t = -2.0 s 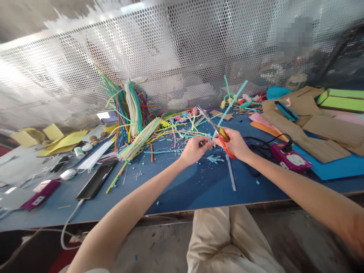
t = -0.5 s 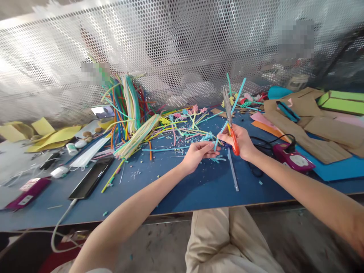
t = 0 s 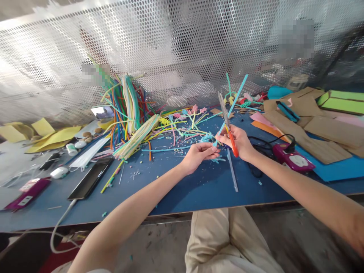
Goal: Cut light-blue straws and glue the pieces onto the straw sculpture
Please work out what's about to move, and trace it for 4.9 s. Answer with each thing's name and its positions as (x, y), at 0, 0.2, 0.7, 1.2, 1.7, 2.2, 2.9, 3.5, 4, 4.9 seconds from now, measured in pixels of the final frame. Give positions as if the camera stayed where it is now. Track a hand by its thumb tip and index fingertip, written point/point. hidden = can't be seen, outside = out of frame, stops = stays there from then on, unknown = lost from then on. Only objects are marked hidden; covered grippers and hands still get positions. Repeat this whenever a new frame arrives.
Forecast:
scissors with red and yellow handles: (227, 123) (223, 129) (222, 130) (222, 129) (223, 130) (223, 129) (221, 131) (221, 138) (222, 142) (219, 140)
long light-blue straw: (231, 109) (231, 107) (227, 104) (230, 103) (230, 102) (231, 103) (223, 99) (199, 85) (227, 106) (230, 107)
left hand: (217, 149)/(217, 149) (217, 150)/(218, 150) (218, 150)/(220, 150) (216, 147)/(220, 151) (217, 147)/(220, 149) (217, 148)/(217, 148) (209, 141)/(208, 141) (197, 131)/(195, 132) (206, 141)/(204, 141) (204, 140)/(203, 140)
right hand: (217, 138)/(222, 137) (215, 143)/(220, 140) (216, 144)/(221, 142) (216, 143)/(221, 140) (215, 143)/(220, 141) (215, 143)/(220, 140) (216, 145)/(221, 142) (218, 148)/(227, 142) (220, 155)/(227, 149) (222, 147)/(228, 146)

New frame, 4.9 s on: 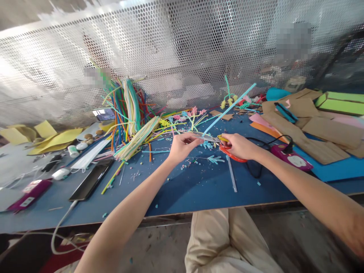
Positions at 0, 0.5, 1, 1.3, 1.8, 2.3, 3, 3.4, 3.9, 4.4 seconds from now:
scissors with red and yellow handles: (218, 141) (217, 141) (217, 141) (217, 141) (218, 141) (218, 139) (218, 140) (217, 140) (219, 136) (224, 131)
long light-blue straw: (228, 109) (230, 106) (229, 110) (228, 110) (228, 108) (230, 107) (231, 102) (223, 105) (235, 134) hidden
right hand: (221, 148)/(226, 147) (222, 148)/(227, 145) (223, 147)/(226, 145) (223, 147)/(227, 145) (225, 147)/(228, 146) (222, 147)/(228, 146) (223, 148)/(224, 145) (223, 147)/(226, 146) (218, 145)/(226, 143) (225, 138)/(230, 130)

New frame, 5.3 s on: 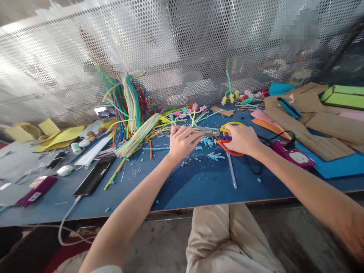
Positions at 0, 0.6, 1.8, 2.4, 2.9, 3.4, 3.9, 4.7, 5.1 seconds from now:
scissors with red and yellow handles: (218, 133) (218, 134) (225, 125) (224, 125) (225, 124) (225, 124) (224, 125) (223, 125) (232, 116)
left hand: (202, 138)/(204, 135) (202, 138)/(201, 136) (192, 130)/(193, 128) (195, 133)/(195, 132) (194, 133)/(197, 130) (197, 135)/(198, 134) (199, 137)/(199, 135) (150, 161)/(159, 162) (127, 159)/(126, 160)
right hand: (220, 140)/(226, 135) (219, 141)/(226, 137) (224, 134)/(232, 132) (223, 135)/(230, 131) (223, 134)/(230, 131) (224, 134)/(230, 131) (224, 135)/(229, 131) (223, 135)/(229, 132) (234, 128)/(239, 124)

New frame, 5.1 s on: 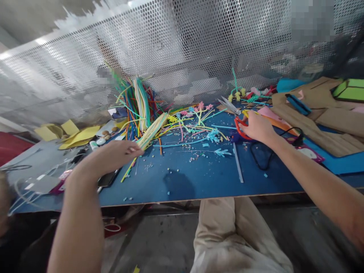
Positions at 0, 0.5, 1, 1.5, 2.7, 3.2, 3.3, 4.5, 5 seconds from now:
scissors with red and yellow handles: (238, 113) (234, 119) (232, 123) (241, 110) (246, 110) (246, 110) (245, 110) (233, 120) (226, 132)
long light-blue straw: (226, 127) (227, 121) (229, 113) (231, 105) (229, 122) (229, 122) (229, 122) (205, 93) (207, 80)
left hand: (141, 154)/(139, 155) (203, 141)/(203, 141) (206, 145)/(205, 145) (204, 144)/(204, 146) (209, 135)/(210, 138) (212, 141)/(215, 143) (212, 140)/(215, 143) (205, 126)/(206, 128) (201, 126)/(203, 127)
right hand: (240, 125)/(245, 120) (238, 127)/(242, 123) (241, 130)/(240, 125) (235, 123)/(237, 116) (227, 124)/(236, 122) (227, 124)/(237, 122) (227, 124)/(236, 122) (224, 129)/(234, 129) (222, 144)/(228, 139)

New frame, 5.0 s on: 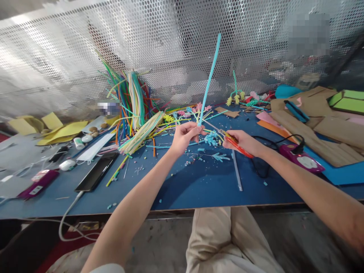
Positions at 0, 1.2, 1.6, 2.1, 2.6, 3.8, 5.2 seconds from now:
scissors with red and yellow handles: (227, 136) (223, 139) (222, 137) (224, 138) (224, 141) (219, 139) (239, 119)
long light-blue straw: (210, 79) (223, 100) (220, 100) (226, 99) (230, 101) (225, 126) (219, 128)
left hand: (202, 128)/(203, 130) (209, 133)/(212, 138) (206, 132)/(212, 138) (209, 134)/(211, 138) (207, 135)/(210, 140) (203, 132)/(206, 136) (211, 138)/(209, 141)
right hand: (222, 149)/(228, 144) (220, 151)/(227, 144) (220, 151)/(228, 144) (222, 153)/(228, 147) (219, 156)/(224, 149) (221, 147)/(226, 145) (230, 129)/(238, 129)

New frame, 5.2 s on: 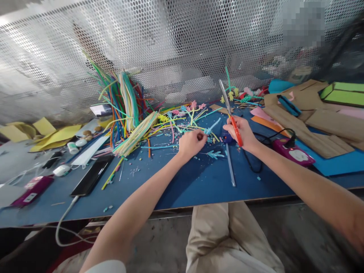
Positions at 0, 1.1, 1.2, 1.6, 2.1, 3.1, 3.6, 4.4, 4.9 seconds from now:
scissors with red and yellow handles: (231, 116) (229, 118) (231, 116) (226, 118) (222, 124) (230, 119) (222, 118) (217, 128) (215, 129)
long light-blue straw: (213, 126) (232, 109) (234, 107) (231, 109) (230, 111) (236, 108) (227, 107) (219, 113) (217, 113)
left hand: (205, 136)/(203, 139) (198, 132)/(199, 136) (194, 132)/(195, 136) (198, 150)/(197, 145) (195, 149)/(196, 146) (195, 145)/(195, 146) (198, 134)/(199, 134) (211, 145)/(212, 146) (211, 145)/(212, 145)
right hand: (223, 126)/(230, 127) (218, 129)/(226, 128) (220, 127)/(228, 127) (217, 131)/(224, 130) (216, 136)/(223, 135) (225, 127)/(231, 125) (213, 131)/(219, 129) (211, 138)/(217, 134) (211, 139)/(217, 135)

